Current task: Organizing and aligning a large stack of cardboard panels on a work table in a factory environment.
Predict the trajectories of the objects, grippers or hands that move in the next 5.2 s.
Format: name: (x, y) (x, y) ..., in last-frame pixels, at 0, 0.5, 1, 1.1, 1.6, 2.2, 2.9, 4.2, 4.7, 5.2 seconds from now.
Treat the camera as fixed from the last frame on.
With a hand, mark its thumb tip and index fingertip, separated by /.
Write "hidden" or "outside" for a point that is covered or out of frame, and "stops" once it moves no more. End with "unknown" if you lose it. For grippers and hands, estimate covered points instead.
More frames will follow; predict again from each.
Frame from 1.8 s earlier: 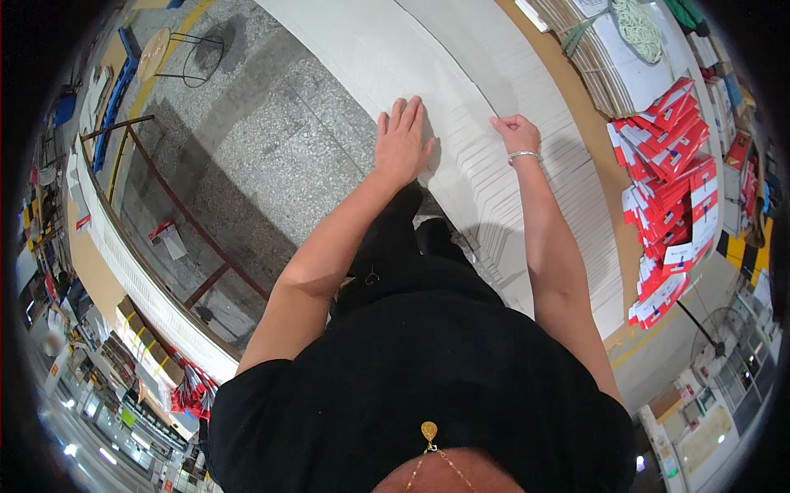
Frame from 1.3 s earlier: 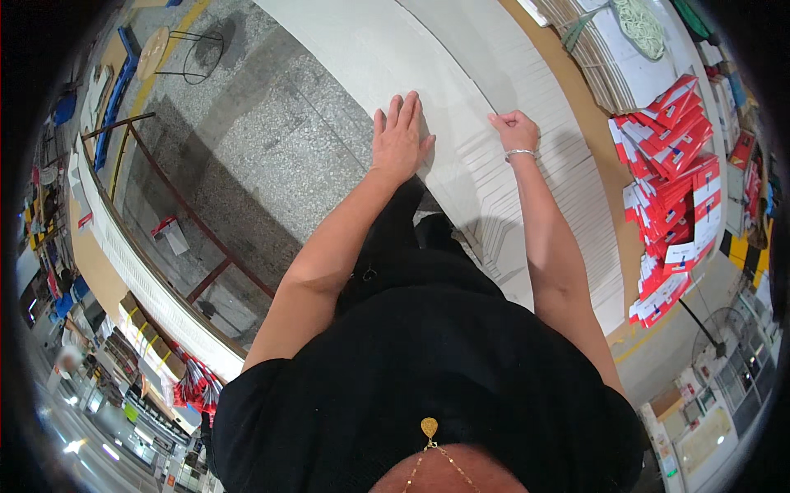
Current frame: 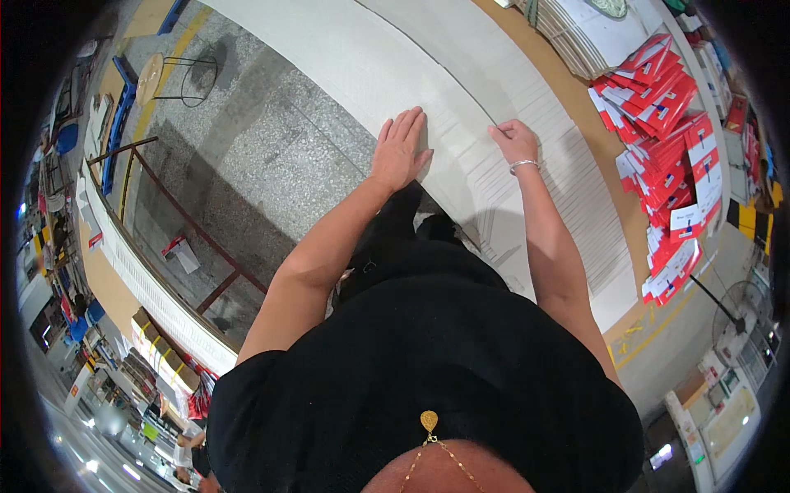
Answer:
stack of long grey-white cardboard panels: (444, 121) (441, 122) (449, 120) (450, 122) (459, 127) (458, 126) (463, 134) (469, 145) (471, 146) (472, 150)
left hand: (428, 151)/(424, 117) (428, 150)/(421, 114) (445, 173)/(451, 139) (448, 179)/(457, 146) (448, 178)/(459, 148) (450, 176)/(466, 152) (448, 181)/(466, 159) (455, 193)/(475, 171) (459, 196)/(479, 173) (460, 201)/(483, 179)
right hand: (489, 130)/(502, 134) (485, 126)/(498, 132) (503, 150)/(513, 150) (507, 161)/(517, 161) (508, 161)/(520, 163) (509, 166)/(523, 165) (514, 172)/(526, 172) (517, 182)/(532, 179) (520, 183)/(534, 181) (522, 188)/(537, 184)

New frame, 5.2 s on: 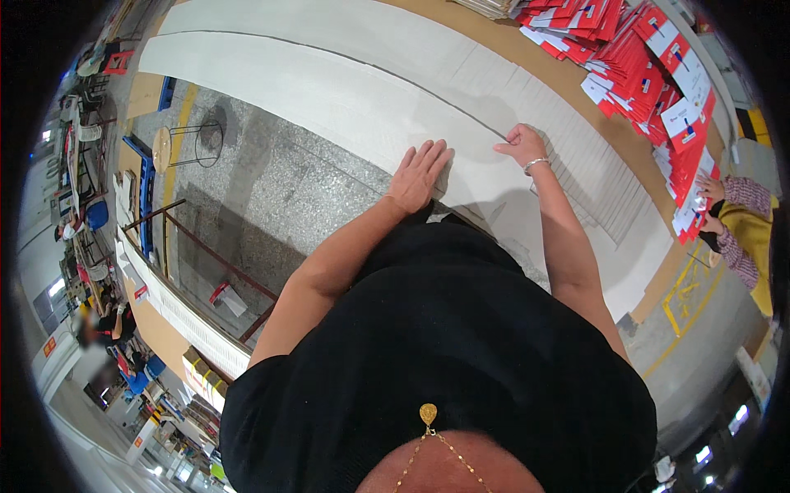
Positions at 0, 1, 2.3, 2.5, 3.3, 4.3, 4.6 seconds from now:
left hand: (431, 177)/(445, 150) (432, 179)/(446, 149) (439, 179)/(460, 158) (440, 180)/(460, 157) (454, 185)/(468, 163) stops
right hand: (495, 149)/(510, 141) (501, 149)/(516, 149) (509, 154)/(524, 152) (510, 155)/(526, 153) (514, 157)/(527, 155) (531, 166)/(541, 167) (526, 164)/(535, 165)

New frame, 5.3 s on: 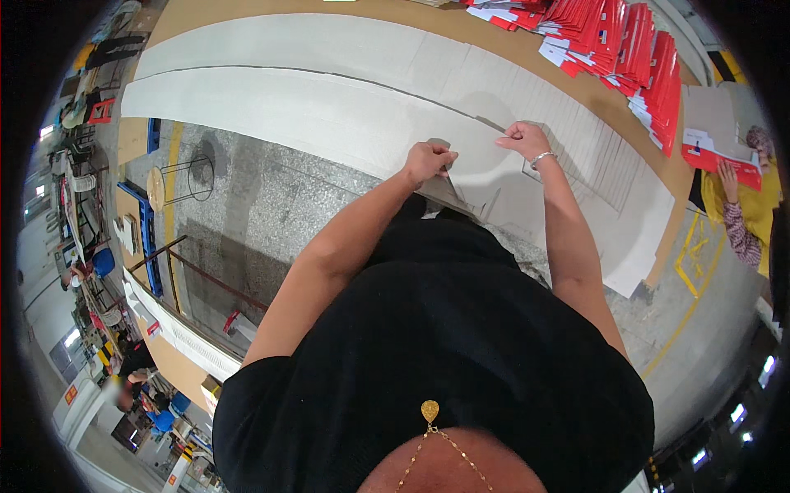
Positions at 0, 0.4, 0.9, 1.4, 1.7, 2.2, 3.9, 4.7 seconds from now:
left hand: (456, 155)/(452, 160) (448, 178)/(448, 153) (440, 187)/(446, 161) (459, 157)/(458, 158) (463, 159)/(459, 163) (464, 164)/(455, 161) (469, 164)/(466, 169) (446, 192)/(459, 175)

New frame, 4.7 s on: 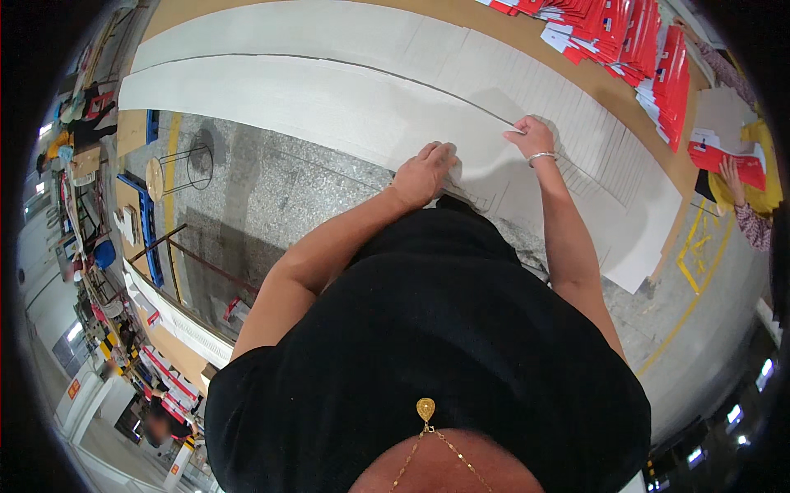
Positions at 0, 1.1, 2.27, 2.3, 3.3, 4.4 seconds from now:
stack of long grey-white cardboard panels: (417, 126) (424, 128) (519, 185) (520, 186) (529, 189) (512, 178)
left hand: (442, 178)/(455, 161) (462, 193)/(463, 158) (528, 232)/(532, 232) (538, 233)/(542, 233) (548, 230)/(553, 223) (536, 216)/(540, 210)
right hand: (506, 136)/(518, 130) (509, 136)/(512, 126) (650, 164)/(647, 145) (647, 162)/(643, 143) (630, 132)/(619, 115) (626, 133)/(619, 117)

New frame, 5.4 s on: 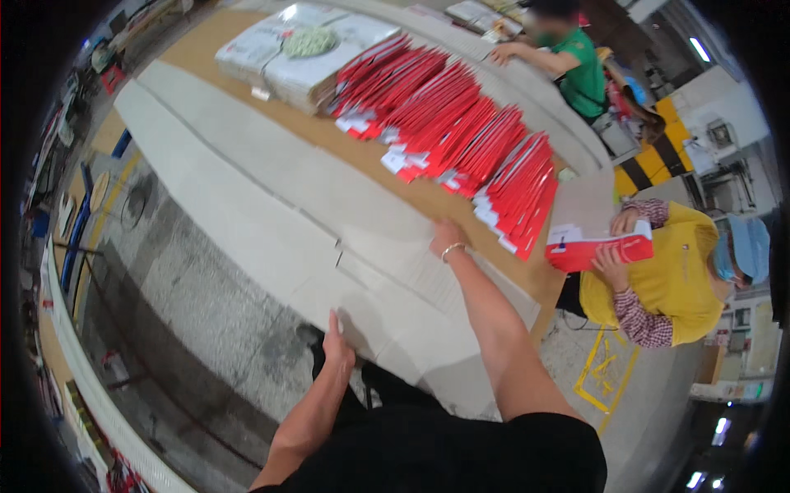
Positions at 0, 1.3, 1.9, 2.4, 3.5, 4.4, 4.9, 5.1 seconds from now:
stack of long grey-white cardboard panels: (315, 274) (304, 275) (301, 274) (313, 278) (282, 255) (317, 276) (321, 281) (320, 283)
left hand: (333, 312)/(344, 311) (276, 275)/(271, 283) (264, 276)/(278, 282) (302, 304)/(324, 304) (226, 261)/(248, 261) (313, 310)/(334, 313) (339, 326)/(363, 333) (344, 329)/(368, 333)
right hand: (443, 235)/(437, 220) (391, 198)/(385, 182) (384, 197)/(380, 185) (433, 228)/(426, 213) (344, 185)/(345, 179) (457, 253)/(452, 236) (488, 271)/(481, 257) (492, 277)/(485, 262)

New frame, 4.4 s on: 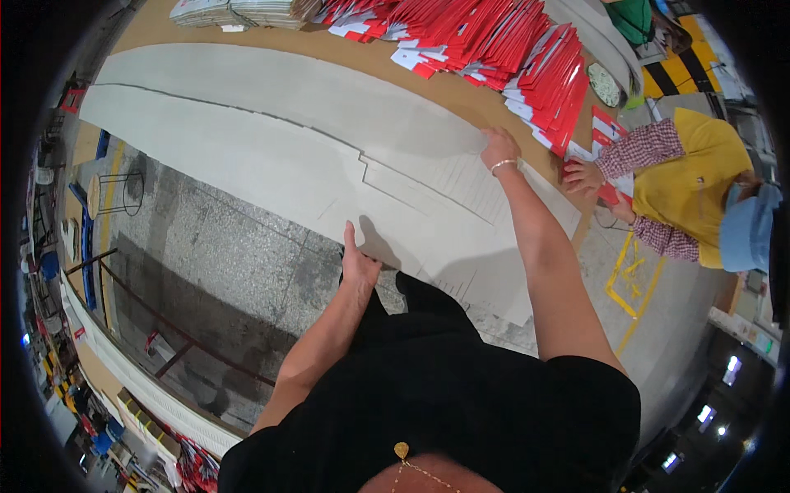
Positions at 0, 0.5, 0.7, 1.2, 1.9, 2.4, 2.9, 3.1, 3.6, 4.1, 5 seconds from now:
stack of long grey-white cardboard panels: (346, 191) (350, 195) (350, 197) (351, 198) (333, 187) (306, 166) (309, 168) (309, 170) (308, 170) (304, 170) (301, 168)
left hand: (347, 227)/(369, 226) (377, 239)/(403, 242) (383, 241)/(408, 241) (383, 242)/(404, 241) (340, 223)/(359, 220) (293, 190)/(295, 199) (293, 185)/(285, 196) (296, 186)/(284, 195) (294, 188)/(283, 194) (288, 185)/(278, 192) (277, 181)/(268, 194)
right hand: (491, 148)/(484, 130) (526, 167)/(517, 151) (530, 173)/(521, 156) (520, 157)/(511, 139) (470, 118)/(460, 108) (342, 137)/(335, 126) (358, 153)/(363, 144) (358, 153)/(366, 148) (352, 153)/(363, 150) (346, 152)/(357, 146) (336, 146)/(347, 143)

